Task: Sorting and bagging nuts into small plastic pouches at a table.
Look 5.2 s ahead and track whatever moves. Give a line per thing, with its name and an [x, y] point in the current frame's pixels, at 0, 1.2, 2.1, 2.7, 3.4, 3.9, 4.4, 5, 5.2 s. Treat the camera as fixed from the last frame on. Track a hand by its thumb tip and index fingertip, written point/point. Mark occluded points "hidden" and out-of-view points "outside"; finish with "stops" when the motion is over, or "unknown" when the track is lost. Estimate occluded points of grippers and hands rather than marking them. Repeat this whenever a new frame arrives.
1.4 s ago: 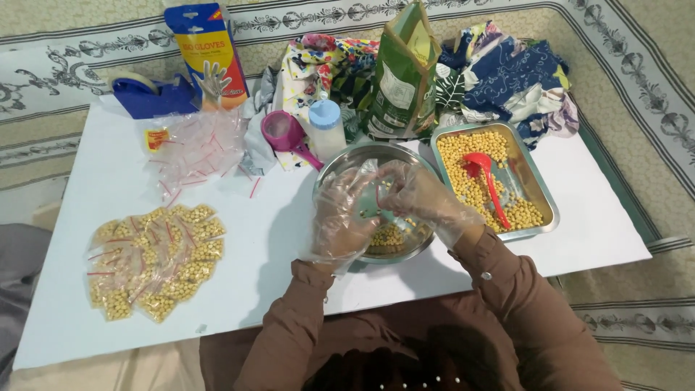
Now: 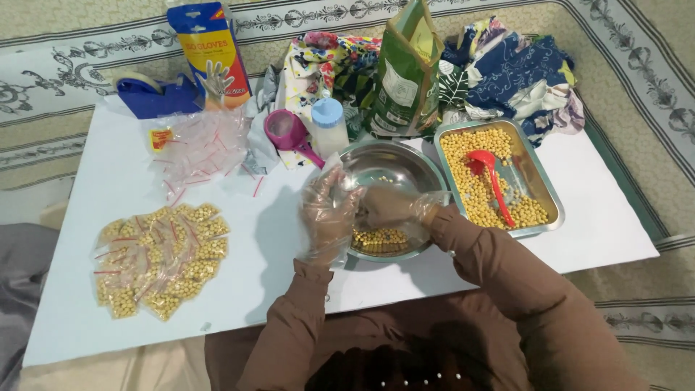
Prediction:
small clear zip pouch of nuts: [339, 193] [352, 198] [360, 205] [357, 201] [343, 192] [349, 196] [353, 196] [358, 206] [359, 206]
left hand: [357, 190]/[328, 165] [378, 207]/[360, 180] [394, 205]/[367, 188] [383, 202]/[363, 178] [358, 183]/[333, 163] [370, 191]/[345, 166] [378, 199]/[360, 173] [382, 205]/[365, 184] [382, 209]/[365, 189]
right hand: [376, 219]/[376, 216] [379, 227]/[389, 228] [373, 201]/[367, 192] [378, 181]/[372, 174] [366, 231]/[370, 227] [368, 236]/[397, 212] [389, 231]/[380, 230] [380, 191]/[369, 192] [369, 195]/[363, 191]

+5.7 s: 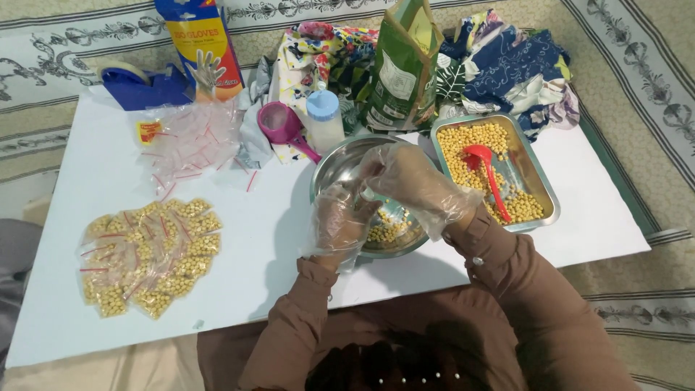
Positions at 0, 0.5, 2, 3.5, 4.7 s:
small clear zip pouch of nuts: [356, 199] [340, 188] [356, 192] [352, 196] [348, 193]
left hand: [380, 202]/[364, 181] [355, 185]/[333, 160] [382, 197]/[363, 172] [377, 192]/[359, 174] [372, 189]/[347, 165]
right hand: [371, 183]/[361, 177] [380, 189]/[378, 177] [390, 216]/[388, 214] [400, 205]/[386, 193] [387, 235]/[398, 208]

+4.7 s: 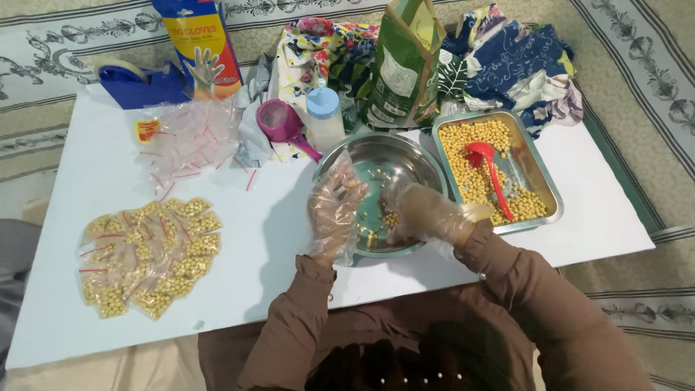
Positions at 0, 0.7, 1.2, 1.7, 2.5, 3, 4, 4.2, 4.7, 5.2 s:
small clear zip pouch of nuts: [347, 190] [359, 193] [361, 199] [362, 197] [365, 198] [377, 200] [356, 193] [356, 195] [354, 193] [358, 199]
left hand: [371, 186]/[346, 162] [382, 194]/[362, 170] [371, 199]/[365, 180] [373, 204]/[364, 183] [375, 201]/[363, 172] [364, 196]/[371, 193] [374, 193]/[363, 180] [372, 191]/[363, 186] [374, 192]/[361, 180] [372, 189]/[365, 189]
right hand: [388, 232]/[398, 205] [393, 212]/[389, 208] [372, 188]/[367, 183] [367, 192]/[358, 180] [373, 185]/[369, 179] [386, 185]/[377, 181] [384, 178]/[381, 171] [377, 214]/[385, 207] [389, 228]/[399, 215] [388, 231]/[385, 230]

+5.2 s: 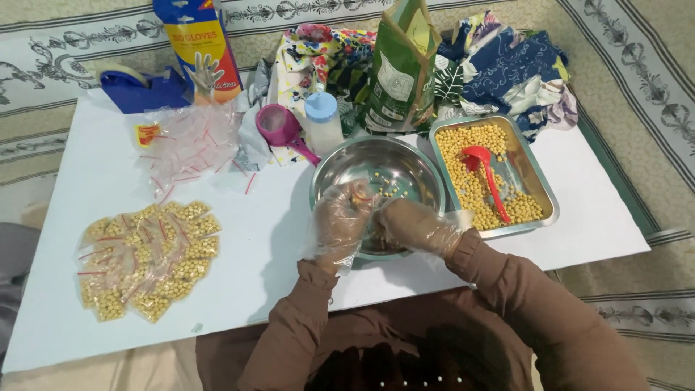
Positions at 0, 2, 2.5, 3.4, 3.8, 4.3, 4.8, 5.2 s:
small clear zip pouch of nuts: [358, 200] [364, 198] [365, 193] [373, 201] [356, 202] [289, 231] [219, 262] [199, 258]
left hand: [372, 190]/[365, 190] [371, 195]/[362, 190] [382, 198]/[376, 194] [362, 189]/[364, 195] [347, 191]/[347, 194] [271, 224]/[274, 227] [199, 263]/[198, 264] [173, 260]/[161, 257]
right hand: [388, 232]/[384, 231] [374, 186]/[367, 181] [385, 183]/[378, 174] [372, 181]/[374, 186] [354, 186]/[354, 186] [284, 215]/[281, 215] [209, 249]/[214, 244] [185, 243]/[184, 231]

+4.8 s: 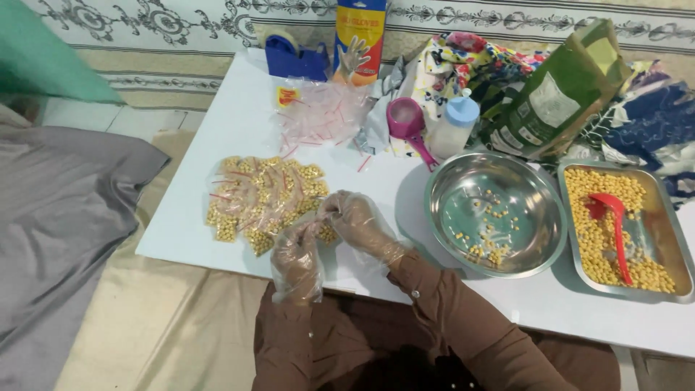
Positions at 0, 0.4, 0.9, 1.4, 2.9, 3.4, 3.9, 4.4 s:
small clear zip pouch of nuts: [325, 229] [308, 221] [307, 214] [284, 189] [254, 154] [248, 157] stops
left hand: [317, 223]/[315, 224] [291, 213]/[283, 208] [300, 214]/[280, 194] [265, 187]/[260, 178] [243, 151]/[233, 129] [359, 147]/[350, 158] [351, 164]/[348, 157] [359, 166]/[354, 145]
right hand: [323, 215]/[327, 211] [302, 203]/[304, 192] [306, 202]/[297, 186] [285, 179]/[280, 176] [258, 145]/[252, 127] [352, 154]/[360, 140] [362, 145]/[368, 142] [358, 159]/[359, 138]

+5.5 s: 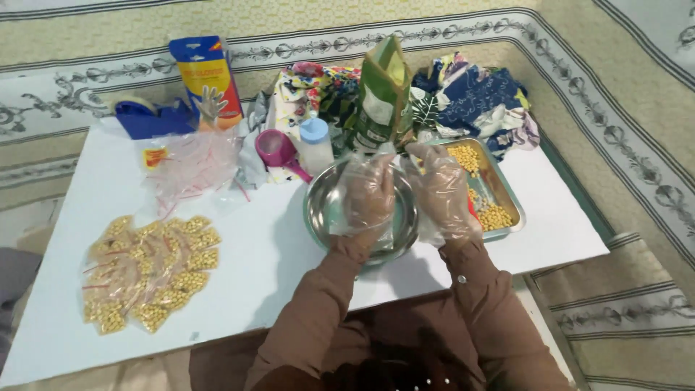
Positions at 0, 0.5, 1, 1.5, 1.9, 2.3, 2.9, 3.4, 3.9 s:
red plastic scoop: [471, 204] [465, 182] [491, 160] [472, 179] [493, 181] [503, 183] [515, 199] [516, 202] [522, 195]
left hand: [388, 165]/[393, 155] [460, 220]/[462, 179] [464, 207]/[448, 176] [463, 202]/[442, 173] [460, 217]/[448, 184] [477, 234]/[460, 193] [476, 228]/[470, 206] [472, 217]/[464, 209] [477, 195]/[466, 190]
right hand: [406, 172]/[405, 152] [464, 201]/[470, 188] [514, 182]/[511, 177] [485, 190]/[481, 184] [499, 182]/[497, 175] [505, 183]/[506, 185] [500, 199]/[501, 199] [539, 187]/[530, 181] [553, 180]/[543, 172]

